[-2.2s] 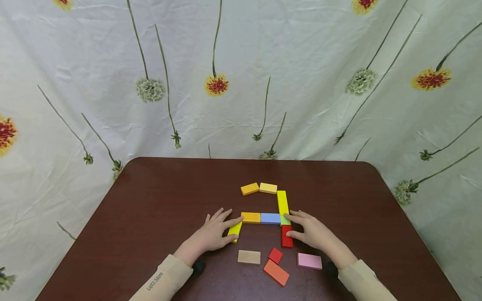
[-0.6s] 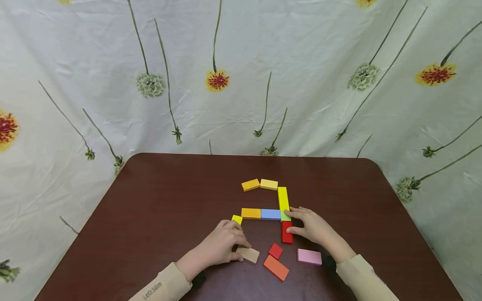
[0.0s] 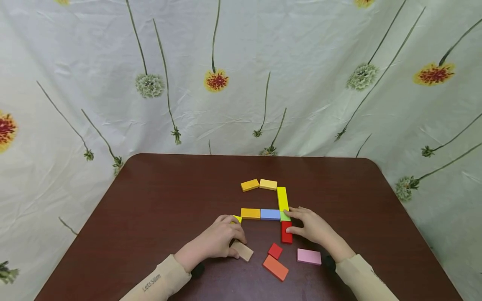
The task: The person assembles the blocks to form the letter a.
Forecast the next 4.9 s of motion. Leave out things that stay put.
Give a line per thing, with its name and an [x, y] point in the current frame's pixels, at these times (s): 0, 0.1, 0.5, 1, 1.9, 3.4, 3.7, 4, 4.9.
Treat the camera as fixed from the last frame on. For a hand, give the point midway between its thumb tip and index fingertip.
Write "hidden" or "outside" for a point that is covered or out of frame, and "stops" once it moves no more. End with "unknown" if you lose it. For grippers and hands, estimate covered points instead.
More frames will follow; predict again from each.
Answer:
red-orange rectangular block: [276, 268] [276, 268] [276, 268] [276, 268] [276, 268] [276, 268] [276, 267] [273, 270] [264, 258]
left hand: [233, 250] [233, 250] [231, 249] [232, 248] [232, 228] unknown
right hand: [276, 221] [276, 221] [277, 220] [276, 220] [276, 221] [266, 249] [269, 269] [266, 274] [255, 260]

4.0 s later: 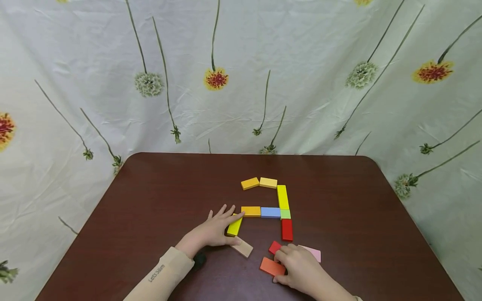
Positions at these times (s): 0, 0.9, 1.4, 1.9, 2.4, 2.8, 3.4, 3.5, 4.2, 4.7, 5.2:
red-orange rectangular block: [273, 268] [264, 256] stops
right hand: [266, 272] [256, 258] [256, 256] [256, 256] [257, 254] [256, 254] [267, 243] [267, 243] [264, 246] [267, 242] [292, 244]

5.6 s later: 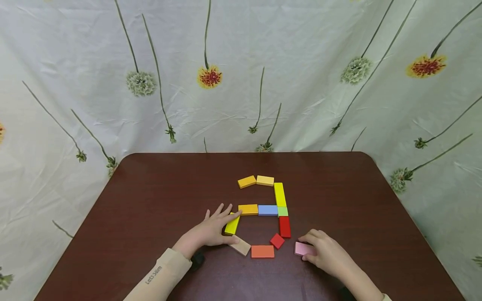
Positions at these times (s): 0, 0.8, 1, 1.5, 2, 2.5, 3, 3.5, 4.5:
pink rectangular block: [306, 250] [297, 249] [295, 248] [294, 247] [294, 247] hidden hidden hidden hidden
right hand: [292, 248] [283, 251] [282, 251] [281, 250] [278, 246] [264, 242] stops

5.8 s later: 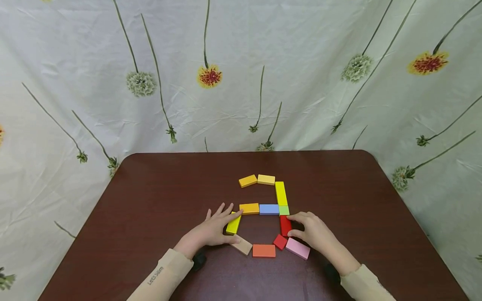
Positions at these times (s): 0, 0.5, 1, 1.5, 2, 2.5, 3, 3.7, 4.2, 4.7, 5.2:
right hand: [278, 225] [278, 225] [270, 234] [266, 245] [267, 246] [259, 250] [258, 253] [257, 252] [278, 224] [279, 224] [288, 250]

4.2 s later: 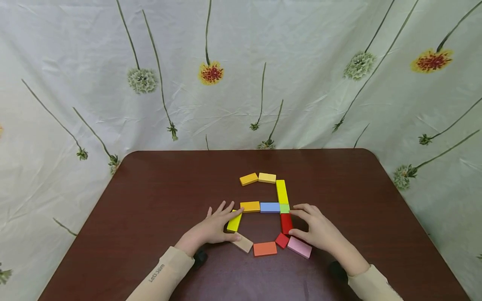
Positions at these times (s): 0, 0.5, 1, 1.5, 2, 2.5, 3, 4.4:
right hand: [279, 223] [280, 223] [289, 248] [290, 247] [290, 248] [289, 240] [279, 214] [276, 215]

